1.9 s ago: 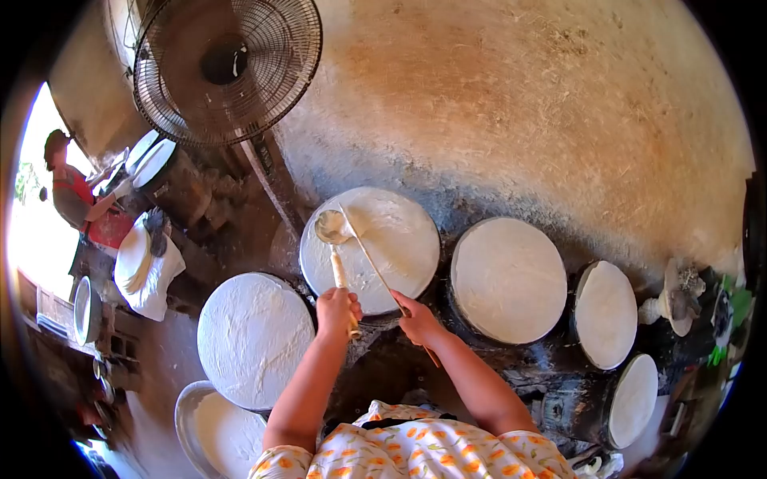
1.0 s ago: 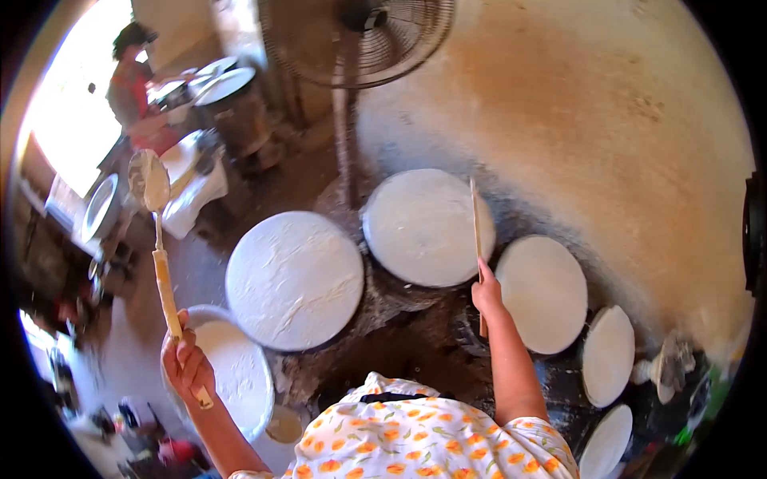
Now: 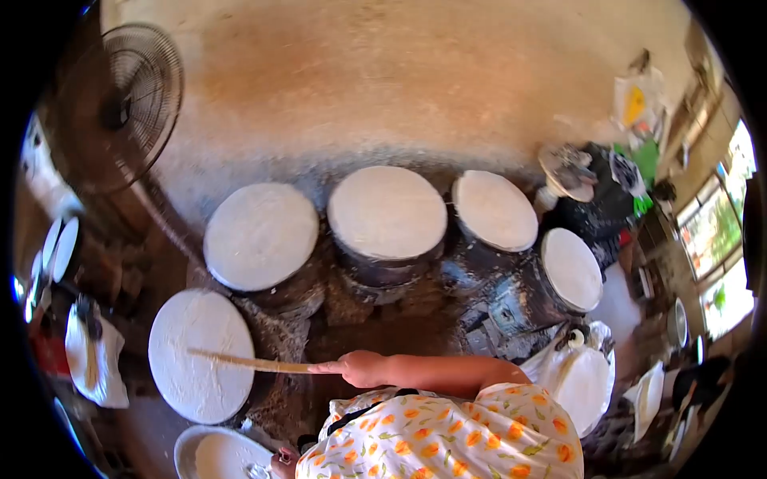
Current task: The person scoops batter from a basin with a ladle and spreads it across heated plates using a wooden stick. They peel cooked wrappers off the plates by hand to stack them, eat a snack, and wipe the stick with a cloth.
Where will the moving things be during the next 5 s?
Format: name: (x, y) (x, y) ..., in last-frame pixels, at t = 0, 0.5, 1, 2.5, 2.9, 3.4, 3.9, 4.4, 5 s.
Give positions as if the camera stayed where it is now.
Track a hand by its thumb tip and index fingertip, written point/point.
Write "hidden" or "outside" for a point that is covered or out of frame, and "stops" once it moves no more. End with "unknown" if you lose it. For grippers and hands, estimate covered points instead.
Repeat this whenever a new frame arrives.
flat wooden spreading stick: (264, 364) (497, 267) (555, 283) (549, 464) (565, 425) (559, 294) (566, 310) (568, 314) (587, 288)
thin round wrapper: (495, 211) (495, 211) (494, 210) (590, 385) (596, 378) (590, 370) stops
left hand: (270, 441)/(274, 443) (395, 284)/(391, 281) (452, 194)/(438, 181) (573, 395)/(575, 395) (572, 378)/(578, 378) (512, 309)/(519, 304) (506, 292)/(512, 288) (517, 298)/(522, 294) (485, 300)/(487, 296)
right hand: (346, 376)/(313, 372) (514, 328)/(514, 305) (543, 340)/(550, 322) (515, 471)/(529, 471) (529, 452)/(545, 446) (549, 341)/(554, 324) (549, 358)/(557, 339) (549, 361)/(564, 345) (575, 335)/(582, 316)

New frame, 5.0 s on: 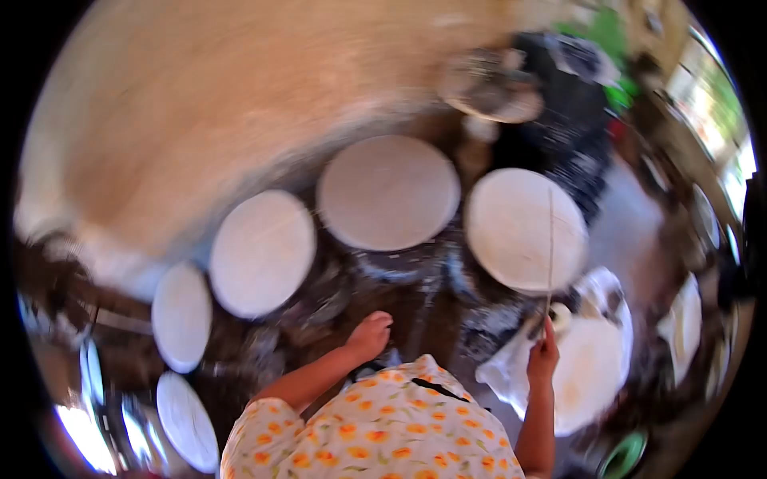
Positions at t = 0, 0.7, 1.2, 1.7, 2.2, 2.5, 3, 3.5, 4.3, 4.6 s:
flat wooden spreading stick: (550, 269) (309, 304) (302, 321) (292, 311) (282, 320) (286, 347) (217, 377) (199, 403) (200, 421) (196, 427)
left hand: (385, 331)/(389, 323) (316, 449)/(312, 445) outside outside/(272, 475) outside outside outside outside outside outside
right hand: (537, 347)/(545, 316) (373, 338)/(351, 325) (357, 371)/(334, 349) (345, 355)/(325, 334) (322, 358)/(303, 336) (326, 383)/(302, 365) (276, 409)/(250, 399) (251, 418)/(233, 414) (240, 427)/(223, 428) (245, 435)/(226, 437)

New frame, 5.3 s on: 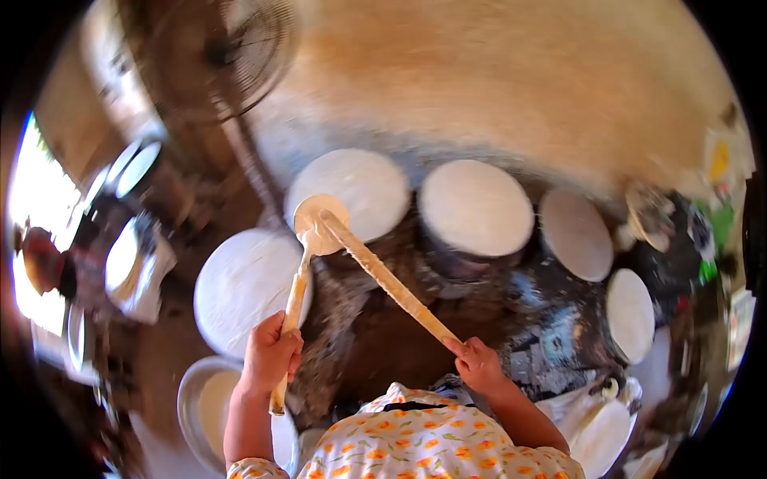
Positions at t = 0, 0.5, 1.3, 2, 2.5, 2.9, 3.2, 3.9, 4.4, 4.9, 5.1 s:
metal ladle with wooden handle: (300, 285) (607, 216) (620, 186) (590, 193) (579, 186) (571, 177) (566, 174) (567, 176) (566, 183) (563, 189) (570, 196)
flat wooden spreading stick: (393, 285) (606, 252) (603, 273) (607, 251) (578, 227) (583, 225) (598, 231) (595, 224) (580, 235) (580, 247) (582, 237)
left hand: (296, 335)/(296, 339) (599, 237)/(603, 236) (601, 194)/(611, 186) (580, 200)/(584, 200) (568, 191)/(571, 194) (562, 187)/(566, 190) (558, 185)/(562, 187) (560, 190)/(563, 195) (562, 197)/(565, 202) (559, 207)/(563, 212) (565, 212)/(569, 217)
right hand: (460, 359)/(447, 340) (599, 319)/(608, 296) (584, 333)/(594, 315) (591, 292)/(602, 275) (578, 265)/(580, 246) (582, 268)/(585, 253) (593, 271)/(595, 255) (601, 265)/(600, 249) (603, 273)/(596, 257) (607, 289)/(599, 275) (601, 276)/(595, 260)

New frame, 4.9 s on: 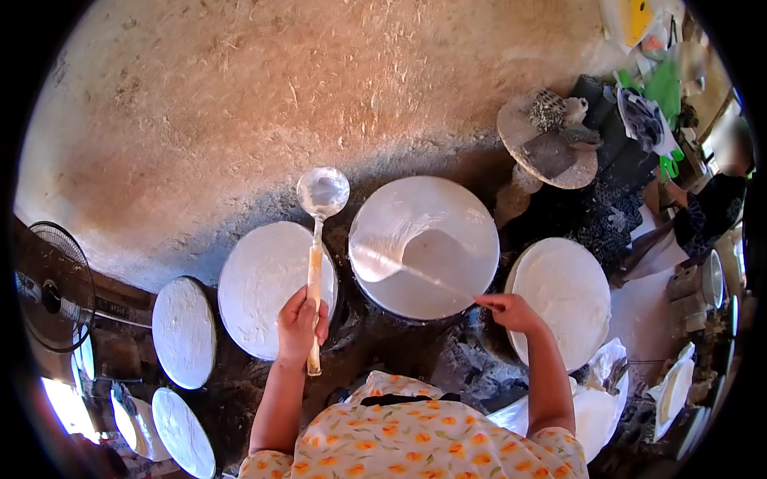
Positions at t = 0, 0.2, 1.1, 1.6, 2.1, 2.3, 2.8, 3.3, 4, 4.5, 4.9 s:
metal ladle with wooden handle: (315, 261) (329, 267) (291, 304) (270, 307) (303, 305) (313, 301) (335, 303) (347, 313) (349, 308) (346, 295) (364, 285)
flat wooden spreading stick: (425, 277) (422, 263) (393, 311) (387, 322) (434, 331) (448, 337) (478, 317) (480, 271) (475, 292) (471, 257) (469, 294)
left hand: (313, 300)/(324, 302) (324, 305)/(335, 307) (281, 338)/(292, 340) (260, 341)/(271, 342) (289, 341)/(303, 333) (298, 340)/(311, 331) (320, 339)/(333, 339) (329, 351)/(342, 345) (329, 343)/(341, 340) (334, 325)/(340, 330) (358, 308)/(363, 310)
right hand: (493, 317)/(472, 303) (476, 304)/(458, 286) (421, 378)/(412, 357) (391, 385)/(392, 366) (426, 394)/(430, 376) (449, 402)/(451, 388) (480, 374)/(480, 357) (480, 331)/(485, 303) (464, 353)/(466, 325) (479, 318)/(481, 291) (468, 362)/(471, 335)

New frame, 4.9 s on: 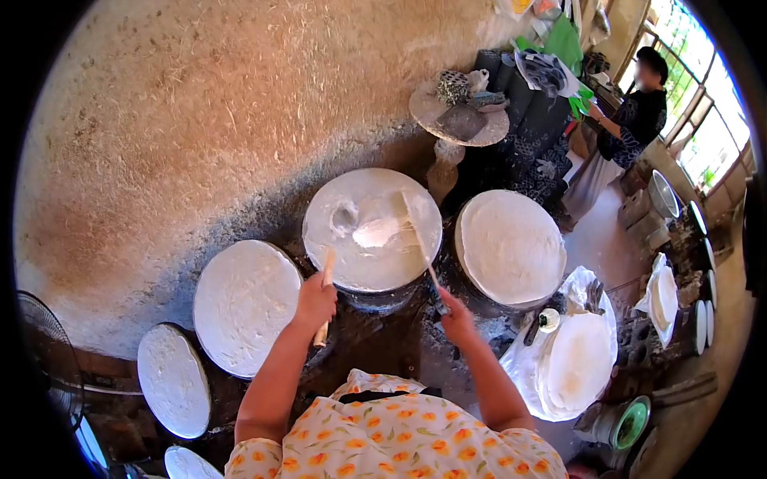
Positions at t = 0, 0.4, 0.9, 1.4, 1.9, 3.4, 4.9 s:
metal ladle with wooden handle: (328, 266) (318, 285) (329, 277) (339, 285) (299, 280) (306, 236) outside
flat wooden spreading stick: (424, 255) (377, 269) (422, 271) (382, 290) (378, 295) (371, 195) (271, 327)
left hand: (329, 288)/(333, 289) (310, 313)/(313, 317) (329, 308)/(336, 305) (342, 303)/(344, 305) (294, 309)/(296, 316) (304, 259)/(314, 258) outside
right hand: (446, 317)/(439, 290) (412, 334)/(402, 303) (434, 323)/(431, 293) (404, 341)/(396, 315) (410, 342)/(398, 315) (413, 267)/(403, 236) (336, 362)/(309, 345)

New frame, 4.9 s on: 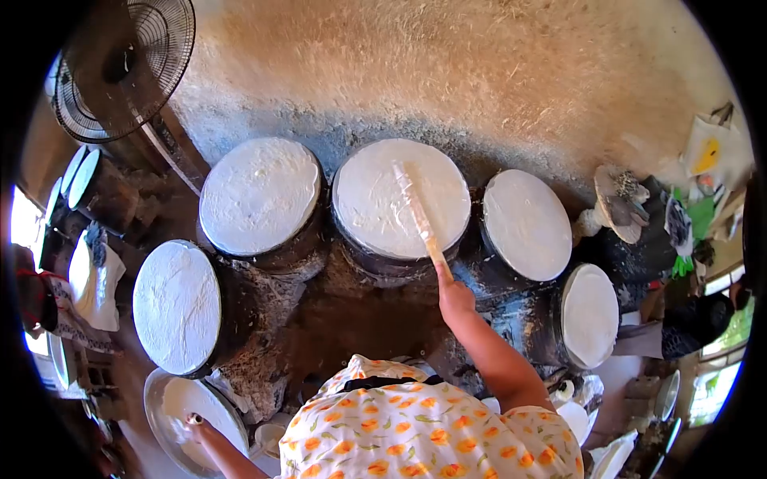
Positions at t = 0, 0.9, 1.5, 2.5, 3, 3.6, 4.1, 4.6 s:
flat wooden spreading stick: (423, 225) (517, 336) (564, 423) (549, 464) outside outside outside outside
thin round wrapper: (590, 315) (590, 315) (592, 321) (623, 363) (557, 446) (549, 440) stops
left hand: (177, 418)/(179, 415) (266, 358)/(259, 353) (569, 357)/(581, 348) (648, 377)/(647, 372) (580, 410)/(578, 411) (549, 421)/(545, 421) (568, 388)/(570, 387) (556, 391)/(562, 389)
right hand: (448, 291)/(442, 262) (503, 400)/(515, 374) (515, 458)/(535, 452) outside outside outside outside outside

